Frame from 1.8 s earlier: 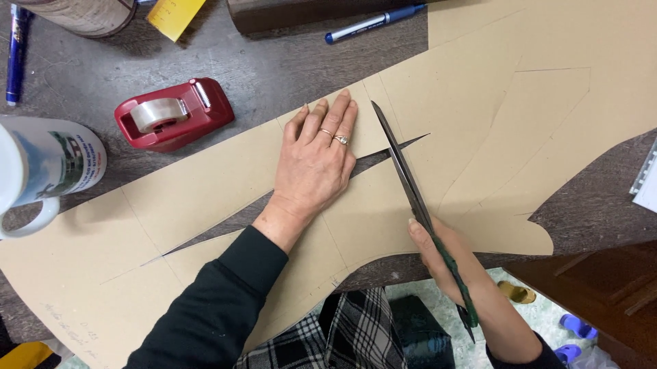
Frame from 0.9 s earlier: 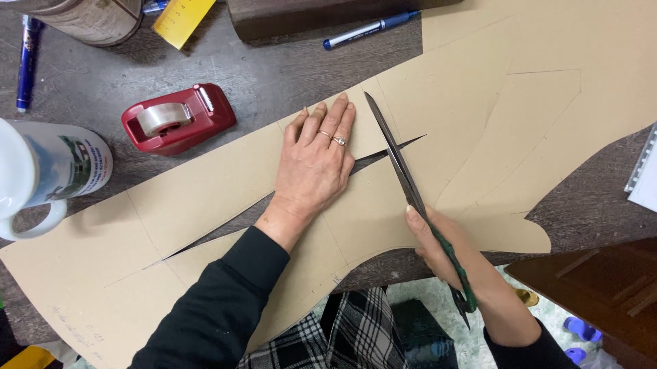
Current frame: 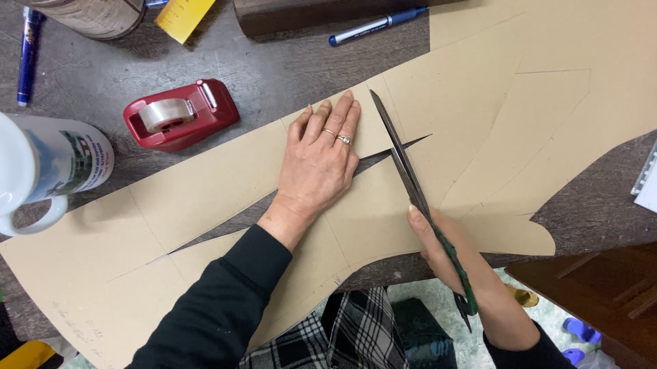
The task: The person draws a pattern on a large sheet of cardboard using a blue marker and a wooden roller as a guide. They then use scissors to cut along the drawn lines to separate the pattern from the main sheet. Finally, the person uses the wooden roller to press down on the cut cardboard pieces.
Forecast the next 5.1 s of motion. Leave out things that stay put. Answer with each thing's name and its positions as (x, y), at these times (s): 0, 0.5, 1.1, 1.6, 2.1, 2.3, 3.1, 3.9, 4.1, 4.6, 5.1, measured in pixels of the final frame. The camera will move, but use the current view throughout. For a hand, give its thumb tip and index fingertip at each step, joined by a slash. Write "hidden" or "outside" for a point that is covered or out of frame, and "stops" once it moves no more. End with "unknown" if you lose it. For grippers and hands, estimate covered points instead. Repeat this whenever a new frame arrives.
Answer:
green-handled scissors: (421, 207) (418, 203) (417, 199) (415, 195) (480, 207) (643, 211) outside outside stops
long cardboard pattern piece with dart slit: (197, 227) (195, 224) (193, 223) (192, 220) (197, 236) (222, 245) (281, 226) (276, 256) stops
small notched cardboard piece: (450, 138) (450, 138) (450, 138) (450, 138) (450, 138) (450, 138) (450, 138) (445, 127) (436, 126) (427, 103) outside
left hand: (347, 146)/(358, 103) (347, 146)/(358, 104) (347, 146)/(357, 102) (348, 146)/(357, 103) (347, 148)/(357, 106) (354, 146)/(359, 103) (356, 134)/(362, 109) stops
right hand: (400, 212)/(409, 227) (399, 211)/(406, 225) (400, 212)/(405, 222) (398, 210)/(402, 220) (460, 223)/(451, 238) (592, 212)/(592, 228) outside (499, 112)/(510, 110) (476, 112)/(488, 108) (466, 112)/(475, 104) outside

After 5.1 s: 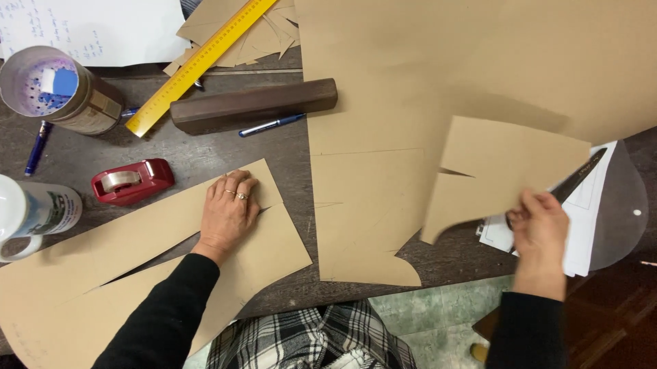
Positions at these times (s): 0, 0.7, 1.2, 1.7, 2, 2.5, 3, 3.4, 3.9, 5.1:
small notched cardboard piece: (498, 169) (513, 192) stops
red tape dispenser: (132, 181) (132, 181) (136, 179) (138, 157) (228, 65) (257, 70) stops
white lidded mug: (31, 211) (31, 211) (31, 211) (31, 211) (31, 211) (31, 211) (31, 211) (18, 212) outside outside
left hand: (253, 198)/(253, 182) (256, 196)/(256, 180) (145, 202)/(120, 153) (142, 183)/(127, 146) (228, 91)/(217, 43) (253, 85)/(252, 41) outside (5, 243)/(15, 261) outside (20, 193)/(7, 206)
right hand: (520, 192)/(531, 197) (313, 218)/(308, 202) (265, 231)/(264, 212) stops

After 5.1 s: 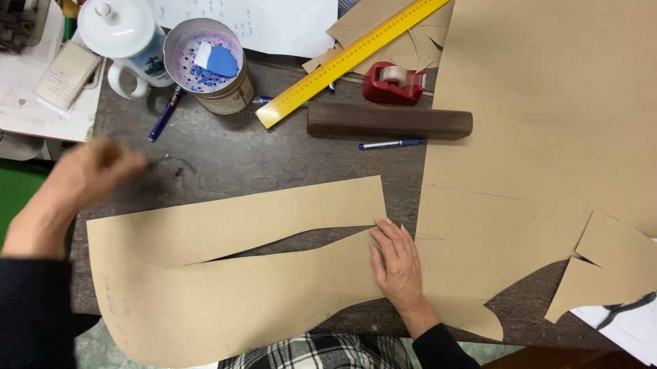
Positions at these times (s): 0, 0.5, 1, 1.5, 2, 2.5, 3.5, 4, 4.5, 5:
long cardboard pattern piece with dart slit: (236, 266) (226, 263) (232, 231) (243, 221) (241, 226) (243, 226) (263, 230) (271, 234) stops
left hand: (146, 157)/(125, 165) (108, 237)/(101, 235) (117, 168)/(114, 162) (140, 158)/(140, 153) (141, 162)/(141, 155) (140, 153)/(141, 145) (179, 171)/(168, 154) (201, 227)/(218, 205) (216, 166)/(188, 194) (233, 134)/(232, 125)
right hand: (373, 247)/(371, 230) (377, 249)/(380, 231) (399, 280)/(401, 264) (395, 258)/(406, 234) (406, 244)/(417, 220) (378, 225)/(394, 200) stops

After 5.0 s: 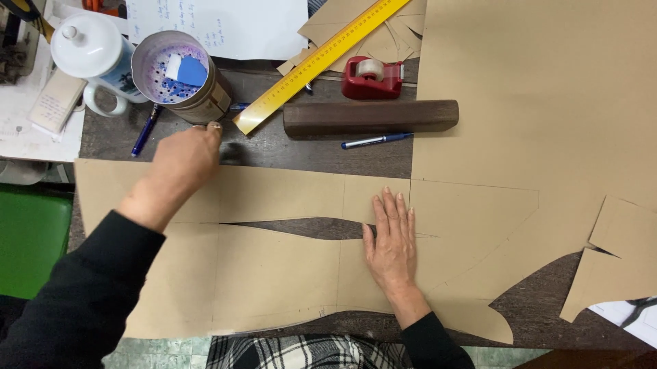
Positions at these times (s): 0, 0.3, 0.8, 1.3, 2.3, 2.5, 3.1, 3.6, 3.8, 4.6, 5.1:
long cardboard pattern piece with dart slit: (246, 239) (246, 239) (246, 239) (246, 239) (246, 239) (246, 239) (265, 230) (268, 230) (270, 230) stops
dark blue marker pen: (146, 131) (146, 131) (159, 117) (175, 147) stops
left hand: (212, 143)/(212, 135) (185, 135)/(170, 143) (156, 129)/(148, 133) (158, 134)/(135, 149) (305, 213)/(309, 184) (359, 229)/(367, 193) (368, 225)/(384, 191) (374, 225)/(385, 190) (374, 225)/(385, 191) (394, 223)/(406, 193) (393, 223)/(405, 192)
right hand: (364, 226)/(374, 200) (365, 226)/(377, 197) (365, 225)/(376, 197) (365, 225)/(376, 197) (364, 225)/(377, 198) (364, 227)/(375, 197) (363, 251)/(369, 225) (395, 240)/(399, 215) (401, 225)/(407, 199) (402, 222)/(405, 197) (412, 219)/(405, 199)

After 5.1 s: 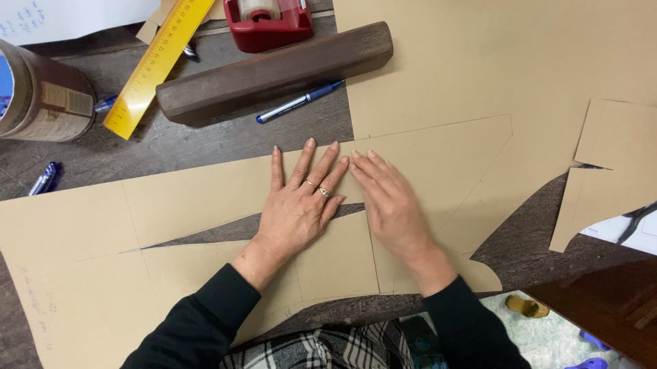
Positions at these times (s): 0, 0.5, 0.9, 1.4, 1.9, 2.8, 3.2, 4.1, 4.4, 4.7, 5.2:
long dark wooden block: (275, 74) (275, 74) (275, 74) (275, 74) (275, 74) (275, 74) (275, 74) (275, 74) (279, 73) (267, 77) (307, 230)
left hand: (344, 198)/(350, 159) (346, 197)/(356, 164) (346, 198)/(356, 167) (367, 227)/(354, 167) (370, 262)/(351, 167) (369, 244)/(356, 166) (369, 244)/(356, 166) (279, 112)/(270, 57) (281, 100)/(277, 47) (266, 111)/(272, 54) (302, 224)/(322, 222)
right hand: (363, 189)/(349, 168) (366, 195)/(354, 173) (360, 235)/(354, 174) (360, 237)/(356, 173) (359, 237)/(354, 172) (360, 222)/(353, 172) (369, 190)/(355, 170) (359, 215)/(352, 178) stops

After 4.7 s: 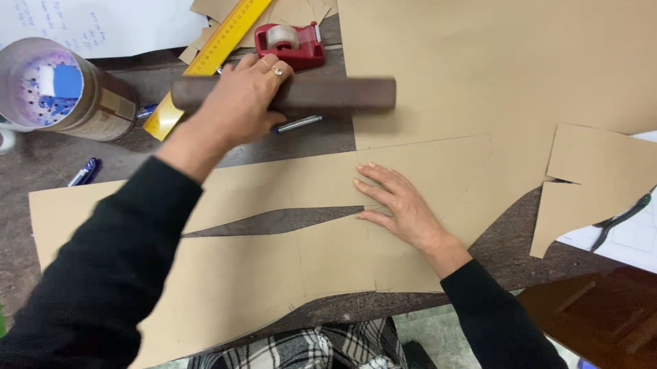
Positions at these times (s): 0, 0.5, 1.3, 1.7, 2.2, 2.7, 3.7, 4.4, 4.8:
long dark wooden block: (284, 94) (312, 223) (317, 229) (316, 214) stops
left hand: (281, 122)/(290, 76) (307, 220)/(325, 220) (319, 225)/(328, 221) (366, 246)/(365, 221) (362, 192)/(359, 164) (362, 194)/(361, 166) (368, 278)/(361, 245) (371, 282)/(363, 244) (336, 272)/(324, 232)
right hand: (358, 217)/(354, 184) (359, 218)/(353, 182) (357, 215)/(352, 183) (364, 211)/(353, 183) (372, 214)/(366, 189) (377, 171)/(363, 161) (365, 198)/(356, 166) (362, 201)/(355, 167) (358, 209)/(356, 167)

